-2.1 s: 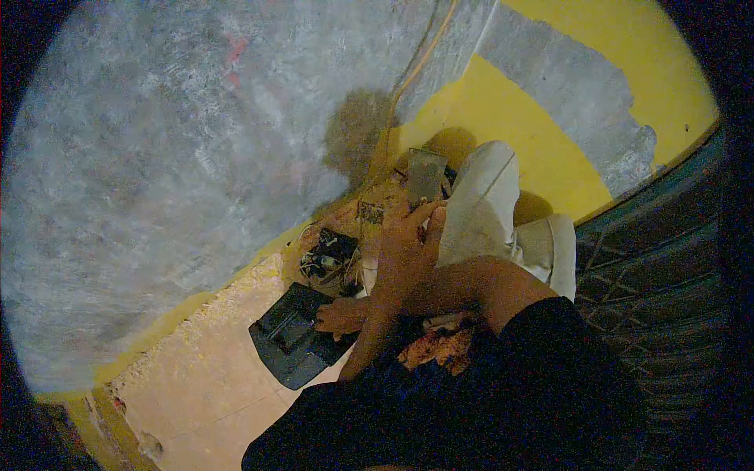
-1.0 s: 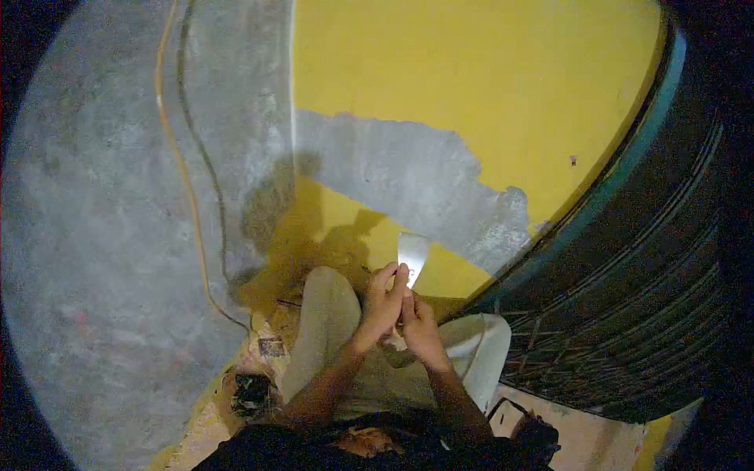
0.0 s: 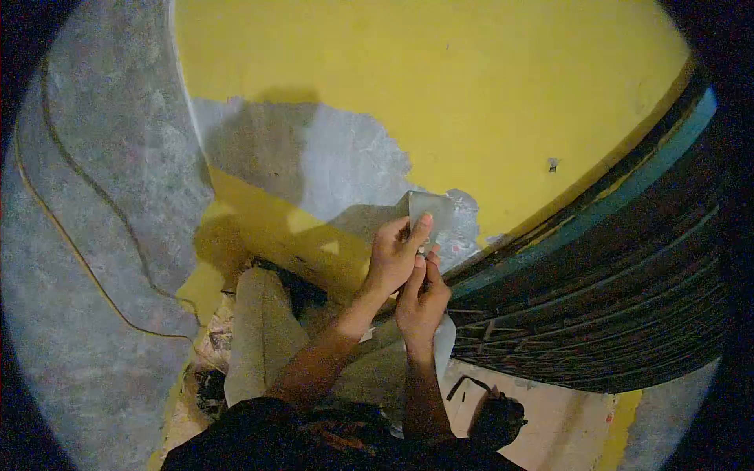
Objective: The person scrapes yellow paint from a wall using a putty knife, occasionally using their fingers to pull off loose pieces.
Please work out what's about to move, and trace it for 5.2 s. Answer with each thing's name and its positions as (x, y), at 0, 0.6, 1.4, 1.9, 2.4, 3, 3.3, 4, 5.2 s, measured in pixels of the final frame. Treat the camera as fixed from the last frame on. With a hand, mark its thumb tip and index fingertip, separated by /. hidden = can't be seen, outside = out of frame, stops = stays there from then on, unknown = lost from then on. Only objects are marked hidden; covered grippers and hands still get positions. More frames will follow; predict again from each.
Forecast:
metal putty knife with yellow handle: (424, 237) (411, 170) (415, 240) (418, 208) (411, 240) (407, 236) (408, 235) (414, 229) (420, 240)
left hand: (426, 217)/(426, 238) (399, 155)/(414, 184) (421, 215)/(424, 230) (419, 190)/(418, 215) (403, 219)/(412, 221) (410, 215)/(407, 237) (411, 212)/(409, 234) (416, 197)/(417, 226) (425, 216)/(427, 232)
right hand: (422, 259)/(415, 260) (420, 207)/(420, 198) (409, 262)/(398, 266) (420, 232)/(412, 230) (411, 265)/(414, 257) (396, 261)/(387, 258) (400, 260)/(392, 255) (411, 251)/(405, 250) (415, 262)/(406, 262)

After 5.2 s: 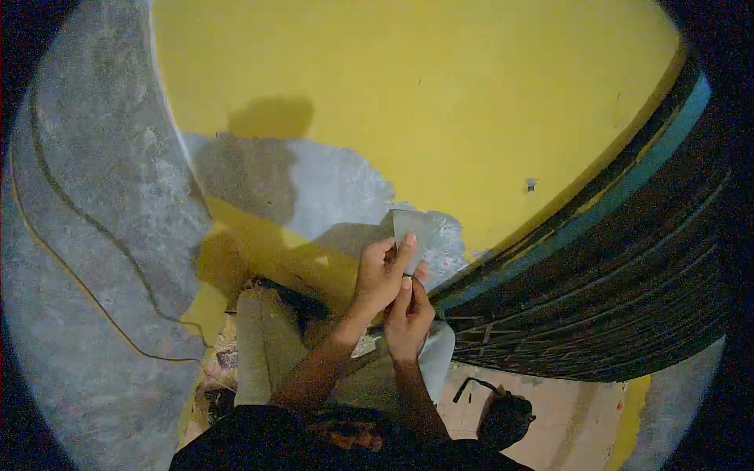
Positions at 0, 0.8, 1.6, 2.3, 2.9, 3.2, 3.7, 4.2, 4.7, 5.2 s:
metal putty knife with yellow handle: (410, 260) (408, 257) (407, 256) (424, 255) (386, 251) (391, 239) (404, 254) (394, 253) (394, 251) (405, 217)
left hand: (412, 238)/(416, 251) (409, 236)/(414, 244) (412, 230)/(407, 242) (403, 228)/(430, 250) (393, 230)/(393, 245) (398, 216)/(393, 235) (362, 226)/(376, 238) (390, 233)/(382, 245) (398, 228)/(395, 253) (399, 191)/(406, 216)
right hand: (406, 281)/(398, 280) (404, 279)/(394, 277) (405, 277)/(398, 274) (426, 274)/(426, 271) (377, 272)/(375, 265) (387, 260)/(387, 252) (401, 278)/(396, 275) (383, 270)/(380, 273) (380, 278)/(383, 269) (400, 241)/(397, 238)

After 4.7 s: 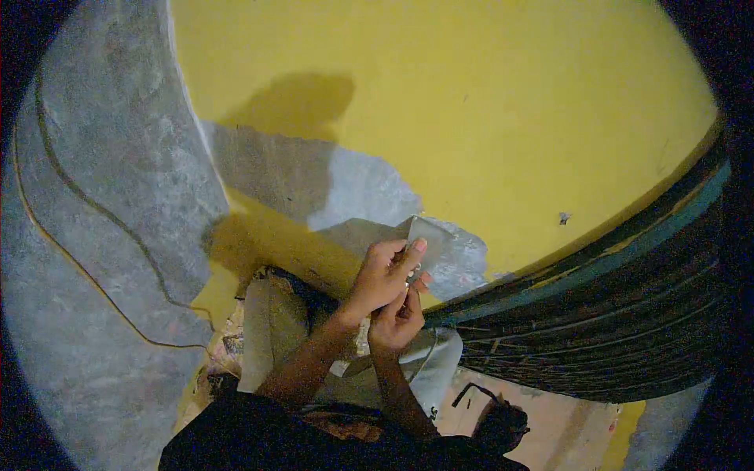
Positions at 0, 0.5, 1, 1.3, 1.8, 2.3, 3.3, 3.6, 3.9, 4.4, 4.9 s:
metal putty knife with yellow handle: (416, 265) (432, 235) (423, 268) (428, 265) (413, 234) (433, 273) (399, 216) (430, 273) (428, 278) (433, 272) (435, 264)
left hand: (423, 244)/(416, 268) (429, 209)/(433, 234) (433, 251)/(433, 266) (439, 246)/(437, 263) (404, 208)/(412, 230) (435, 259)/(438, 261) (388, 192)/(406, 210) (420, 257)/(434, 261) (430, 253)/(439, 265) (434, 245)/(438, 253) (435, 233)/(442, 250)
right hand: (398, 290)/(402, 280) (424, 259)/(421, 254) (418, 290)/(407, 290) (423, 287)/(415, 284) (415, 259)/(414, 251) (431, 299)/(441, 291) (410, 243)/(412, 246) (434, 300)/(439, 295) (424, 305)/(428, 303) (437, 298)/(427, 304) (439, 287)/(434, 294)

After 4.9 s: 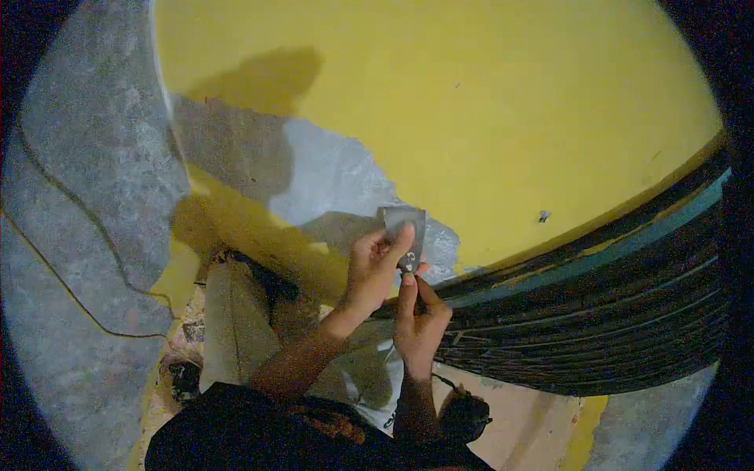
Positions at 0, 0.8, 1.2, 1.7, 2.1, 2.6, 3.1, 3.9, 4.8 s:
metal putty knife with yellow handle: (408, 257) (403, 271) (404, 269) (405, 266) (407, 262) (405, 260) (374, 203) (386, 255) (392, 211)
left hand: (410, 228)/(415, 244) (402, 249)/(409, 246) (404, 239)/(406, 249) (404, 233)/(406, 247) (405, 224)/(406, 244) (402, 225)/(406, 244) (367, 172)/(377, 200) (395, 233)/(397, 246) (390, 180)/(397, 211)
right hand: (411, 278)/(405, 285) (402, 297)/(415, 287) (403, 293)/(397, 298) (404, 290)/(400, 297) (408, 283)/(404, 294) (407, 282)/(402, 290) (381, 237)/(383, 238) (375, 283)/(371, 277) (392, 244)/(392, 230)

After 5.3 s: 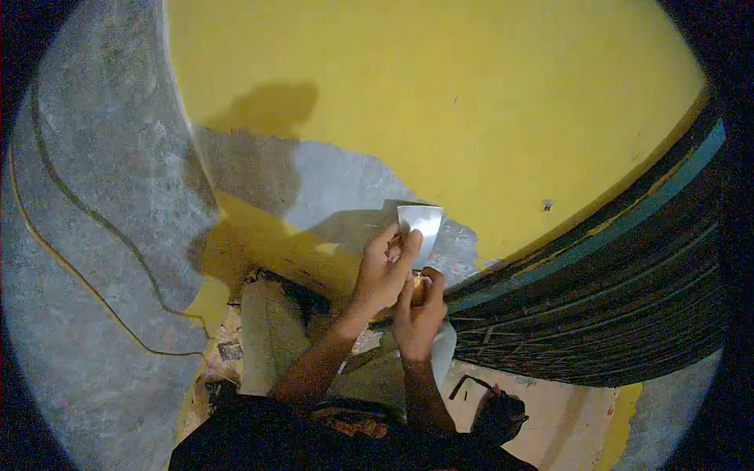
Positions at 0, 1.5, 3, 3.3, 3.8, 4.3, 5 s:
metal putty knife with yellow handle: (417, 254) (422, 245) (415, 209) (385, 228) (297, 218) (253, 177) (227, 140)
left hand: (416, 232)/(416, 239) (367, 207)/(399, 218) (411, 178)/(412, 213) (341, 205)/(390, 218) (288, 198)/(310, 215) (245, 160)/(262, 183) (224, 133)/(245, 153)
right hand: (416, 276)/(421, 271) (426, 267)/(424, 259) (414, 238)/(420, 225) (390, 253)/(396, 241) (299, 240)/(307, 233) (253, 194)/(262, 192) (220, 158)/(227, 147)

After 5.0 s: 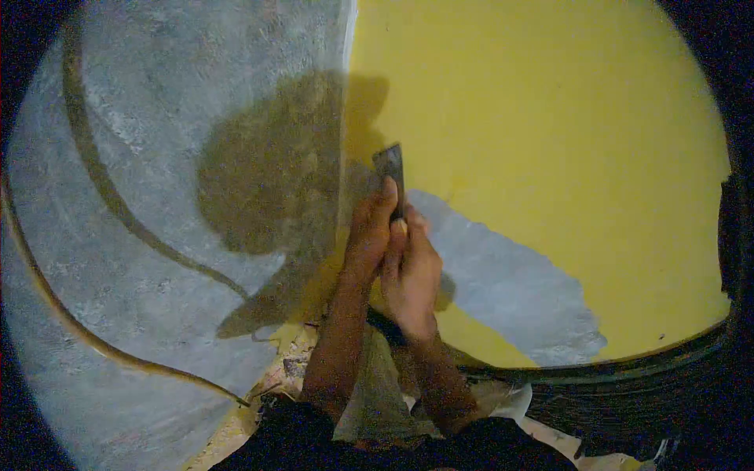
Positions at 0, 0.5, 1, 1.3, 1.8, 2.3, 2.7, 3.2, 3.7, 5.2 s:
metal putty knife with yellow handle: (395, 201) (419, 245) (398, 244) (384, 217) (389, 243) (402, 241) (379, 201) (402, 240) (413, 236) (401, 244)
left hand: (387, 188)/(403, 213) (397, 226)/(401, 231) (399, 219)/(403, 239) (381, 194)/(390, 216) (380, 227)/(388, 231) (396, 215)/(404, 241) (370, 184)/(387, 211) (396, 222)/(410, 238) (408, 215)/(416, 237) (393, 210)/(401, 243)
right hand: (400, 233)/(402, 215) (404, 273)/(413, 265) (393, 264)/(399, 256) (387, 244)/(396, 232) (392, 272)/(405, 260) (402, 269)/(417, 252) (386, 230)/(394, 218) (404, 272)/(417, 259) (417, 266)/(424, 256) (400, 277)/(411, 259)

